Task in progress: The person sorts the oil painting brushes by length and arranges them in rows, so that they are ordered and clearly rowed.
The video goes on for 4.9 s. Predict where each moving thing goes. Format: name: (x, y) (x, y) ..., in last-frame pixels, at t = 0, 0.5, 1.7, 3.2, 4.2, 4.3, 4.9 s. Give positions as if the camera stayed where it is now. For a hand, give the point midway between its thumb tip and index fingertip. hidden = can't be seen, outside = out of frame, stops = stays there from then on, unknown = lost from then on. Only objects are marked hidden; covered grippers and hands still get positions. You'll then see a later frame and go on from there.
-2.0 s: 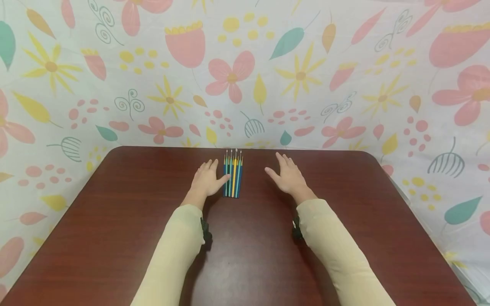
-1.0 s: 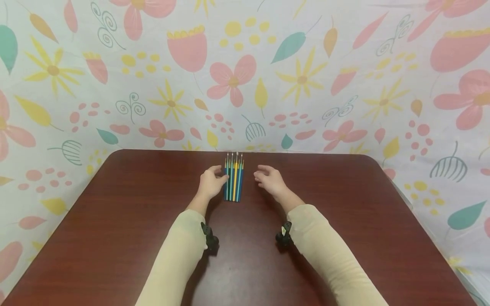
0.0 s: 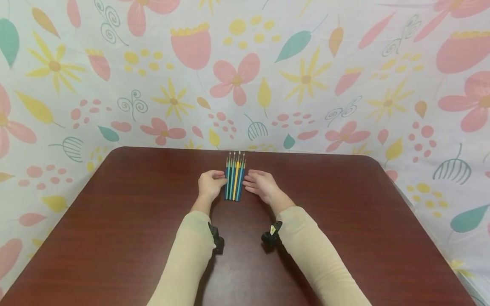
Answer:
dark blue paintbrush: (243, 178) (243, 178) (243, 178) (241, 177) (248, 178) (249, 178) (257, 178)
right hand: (257, 172) (256, 172) (254, 172) (251, 173) (258, 171) (259, 171) (267, 172)

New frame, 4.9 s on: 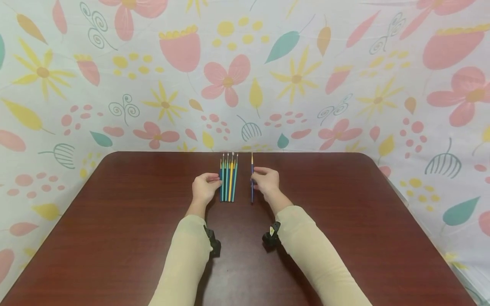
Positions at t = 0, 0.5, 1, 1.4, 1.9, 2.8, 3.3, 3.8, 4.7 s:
dark blue paintbrush: (252, 178) (258, 178) (264, 177) (268, 176) (273, 175) (278, 174) stops
right hand: (261, 172) (267, 172) (274, 171) (278, 170) (282, 168) (288, 166) stops

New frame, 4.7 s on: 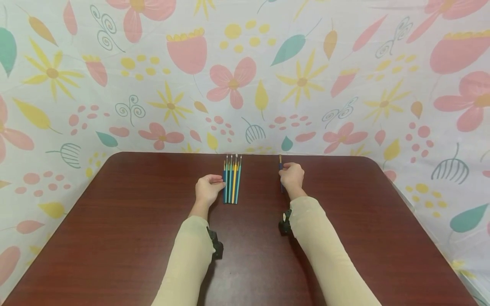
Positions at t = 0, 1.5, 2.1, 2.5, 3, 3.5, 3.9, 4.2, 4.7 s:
right hand: (291, 167) (279, 165) (261, 169) (254, 170) (253, 171) (252, 171) (248, 172) stops

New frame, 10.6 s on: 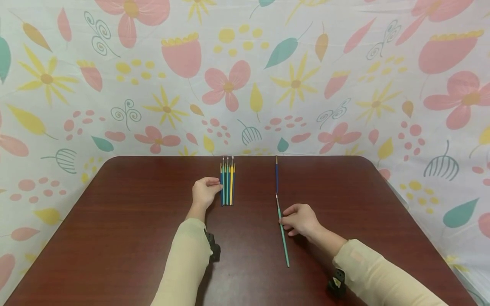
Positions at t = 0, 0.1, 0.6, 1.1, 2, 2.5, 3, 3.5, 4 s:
long teal green paintbrush: (282, 229) (282, 229) (286, 230) (284, 230) (280, 198) stops
right hand: (289, 219) (289, 219) (290, 210) (285, 201) (265, 186) (259, 180) (256, 176) (253, 172) (248, 172)

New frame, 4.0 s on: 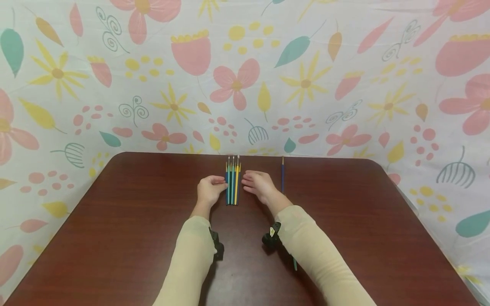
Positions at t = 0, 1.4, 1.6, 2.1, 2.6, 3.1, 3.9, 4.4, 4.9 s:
dark blue paintbrush: (238, 184) (239, 184) (239, 184) (238, 185) (239, 185) (244, 185) (259, 182) (266, 179) (278, 178)
right hand: (254, 172) (250, 175) (249, 176) (246, 177) (246, 179) (251, 175) (267, 170) (275, 168) (288, 166)

